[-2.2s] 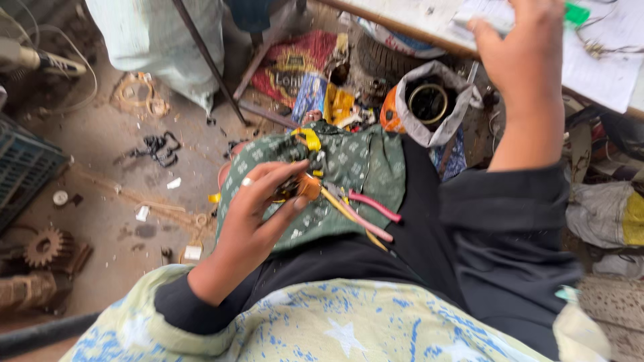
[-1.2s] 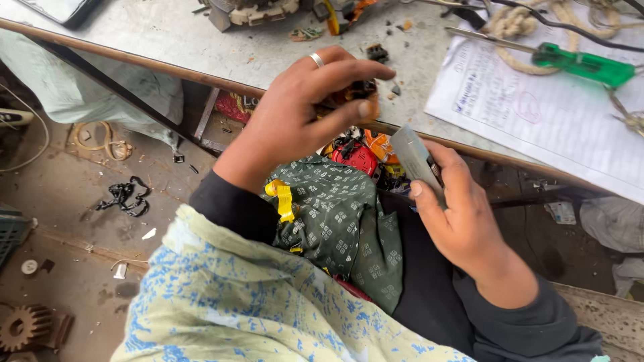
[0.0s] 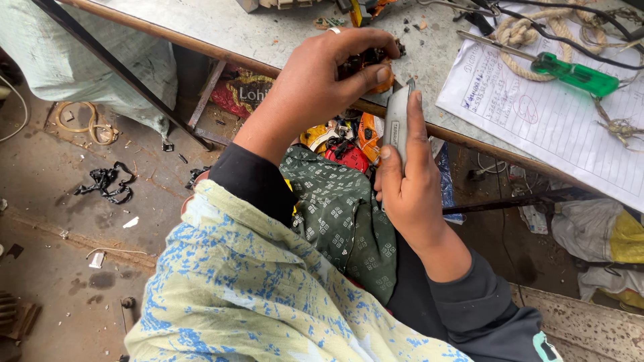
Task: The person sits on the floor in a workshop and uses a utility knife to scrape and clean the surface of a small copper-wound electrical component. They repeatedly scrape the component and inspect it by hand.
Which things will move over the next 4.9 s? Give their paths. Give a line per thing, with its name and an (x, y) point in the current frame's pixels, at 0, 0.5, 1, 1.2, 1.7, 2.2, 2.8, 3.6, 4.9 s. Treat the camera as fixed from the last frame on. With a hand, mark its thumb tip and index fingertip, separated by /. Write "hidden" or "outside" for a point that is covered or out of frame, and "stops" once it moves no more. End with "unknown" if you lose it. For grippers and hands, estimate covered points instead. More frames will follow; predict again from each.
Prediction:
small copper-wound coil component: (372, 70) (370, 67) (371, 64) (371, 65) (371, 63) (368, 61) (373, 66) (362, 74) outside
grey utility knife: (396, 131) (399, 142) (391, 139) (391, 140) (392, 141) (396, 136) (413, 143) (499, 96) (513, 113)
left hand: (391, 75)/(392, 47) (386, 70)/(388, 44) (384, 68)/(387, 44) (383, 69)/(388, 41) (384, 69)/(387, 37) (383, 66)/(386, 40) (383, 69)/(389, 40) (362, 93)/(351, 50) outside
right hand: (390, 148)/(415, 97) (391, 146)/(415, 94) (389, 138)/(414, 89) (391, 138)/(416, 90) (390, 138)/(415, 88) (388, 140)/(413, 86) (415, 140)/(414, 87) (482, 107)/(500, 82) outside

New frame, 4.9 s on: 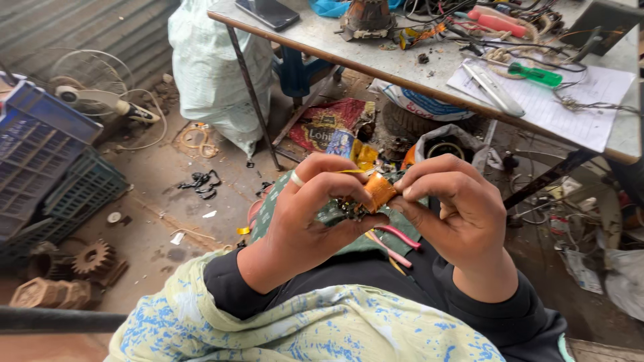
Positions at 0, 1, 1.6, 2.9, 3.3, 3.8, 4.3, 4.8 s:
small copper-wound coil component: (372, 194) (326, 206) (316, 190) (326, 199) (320, 195) (319, 212) (322, 209) (317, 201)
left hand: (380, 223)/(363, 192) (319, 217)/(328, 183) (324, 211)/(317, 167) (334, 219)/(330, 180) (326, 215)/(324, 178) (315, 219)/(320, 192) (319, 223)/(328, 195) (320, 216)/(317, 186)
right hand: (394, 202)/(410, 191) (340, 201)/(349, 198) (343, 200)/(343, 187) (347, 202)/(346, 192) (339, 199)/(338, 189) (335, 214)/(337, 202) (342, 208)/(342, 198) (330, 204)/(332, 196)

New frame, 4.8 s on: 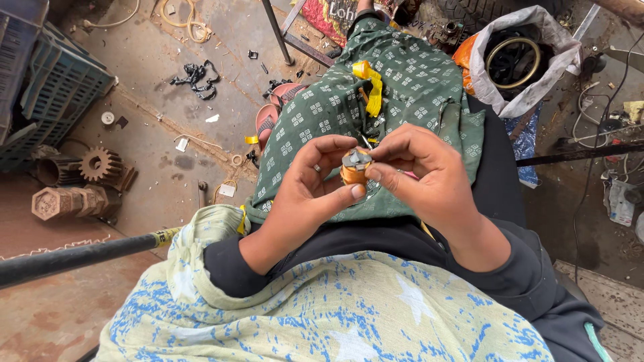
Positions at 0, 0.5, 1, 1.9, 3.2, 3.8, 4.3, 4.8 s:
small copper-wound coil component: (355, 168) (348, 163) (349, 162) (357, 179) (350, 166) (354, 171) (351, 170) (336, 174)
left hand: (361, 193)/(353, 144) (342, 171)/(349, 148) (327, 160)/(353, 146) (361, 189)/(361, 167) (354, 178)/(355, 148) (332, 156)/(368, 156) (347, 174)/(361, 149) (344, 187)/(353, 153)
right hand: (374, 173)/(375, 161) (382, 156)/(380, 152) (391, 145)/(387, 142) (400, 143)/(404, 140) (388, 134)/(385, 129) (387, 144)/(401, 138) (371, 171)/(373, 156) (359, 185)/(364, 176)

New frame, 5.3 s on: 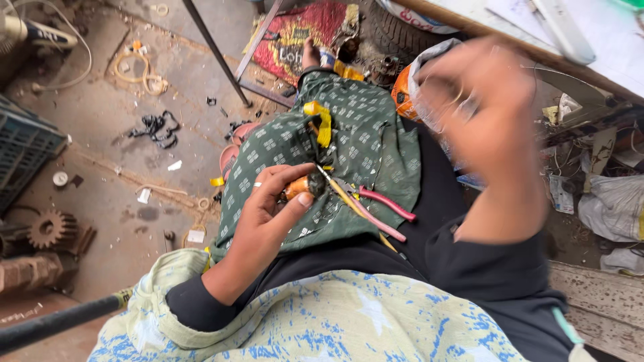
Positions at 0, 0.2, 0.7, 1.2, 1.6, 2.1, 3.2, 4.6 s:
small copper-wound coil component: (302, 188) (318, 169) outside (450, 9) (455, 12) (450, 12) (448, 15) (455, 10)
grey utility knife: (563, 26) outside outside (499, 55) (476, 37) (477, 27) (477, 28) (492, 46)
left hand: (306, 200)/(312, 171) (323, 179)/(325, 143) outside outside outside outside outside outside
right hand: (428, 94)/(437, 81) (522, 18)/outside (566, 28)/outside (486, 95)/(505, 50) (458, 87)/(488, 31) (456, 83)/(488, 25) (451, 85)/(483, 27) (481, 93)/(487, 43)

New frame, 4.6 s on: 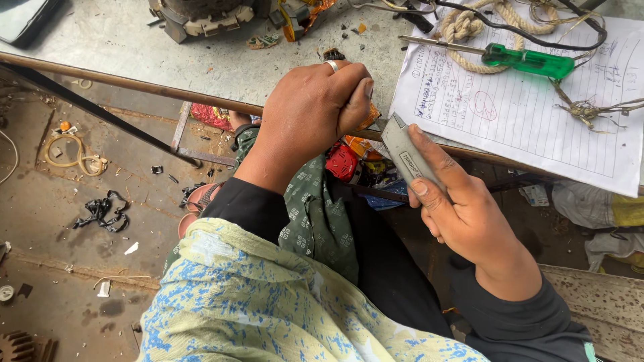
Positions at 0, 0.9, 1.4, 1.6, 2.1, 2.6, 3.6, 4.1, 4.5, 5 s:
small copper-wound coil component: (369, 114) (358, 112) (354, 104) (353, 105) (354, 108) (350, 108) (336, 94) (326, 277) outside outside
grey utility knife: (411, 161) (400, 162) (388, 150) (396, 155) (394, 148) (402, 138) (462, 118) (486, 165) stops
left hand: (368, 84)/(357, 89) (356, 80)/(345, 88) (351, 74)/(339, 85) (351, 74)/(338, 84) (352, 75)/(340, 82) (350, 76)/(340, 84) (325, 84)/(333, 70) (342, 295)/(289, 283) outside outside
right hand: (416, 188)/(411, 136) (406, 175)/(396, 125) (390, 172)/(394, 125) (397, 170)/(391, 118) (402, 173)/(391, 122) (416, 157)/(386, 108) (430, 124)/(444, 92) (361, 289)/(360, 269) outside outside

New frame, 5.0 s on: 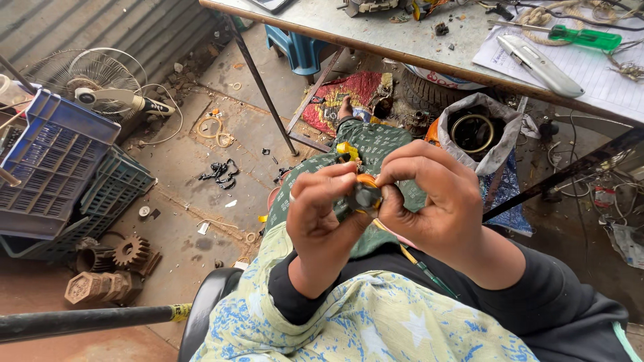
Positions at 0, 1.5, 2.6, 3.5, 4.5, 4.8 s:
small copper-wound coil component: (365, 195) (359, 182) (387, 211) (374, 184) (386, 207) (393, 200)
left hand: (375, 210)/(347, 182) (358, 202)/(355, 162) (381, 227)/(385, 188) (378, 190)/(370, 177) (385, 218)/(378, 191) (375, 211)/(377, 188)
right hand: (385, 183)/(386, 175) (390, 195)/(387, 172) (414, 157)/(410, 155) (436, 179)/(435, 184) (393, 227)/(386, 189) (406, 216)/(396, 183)

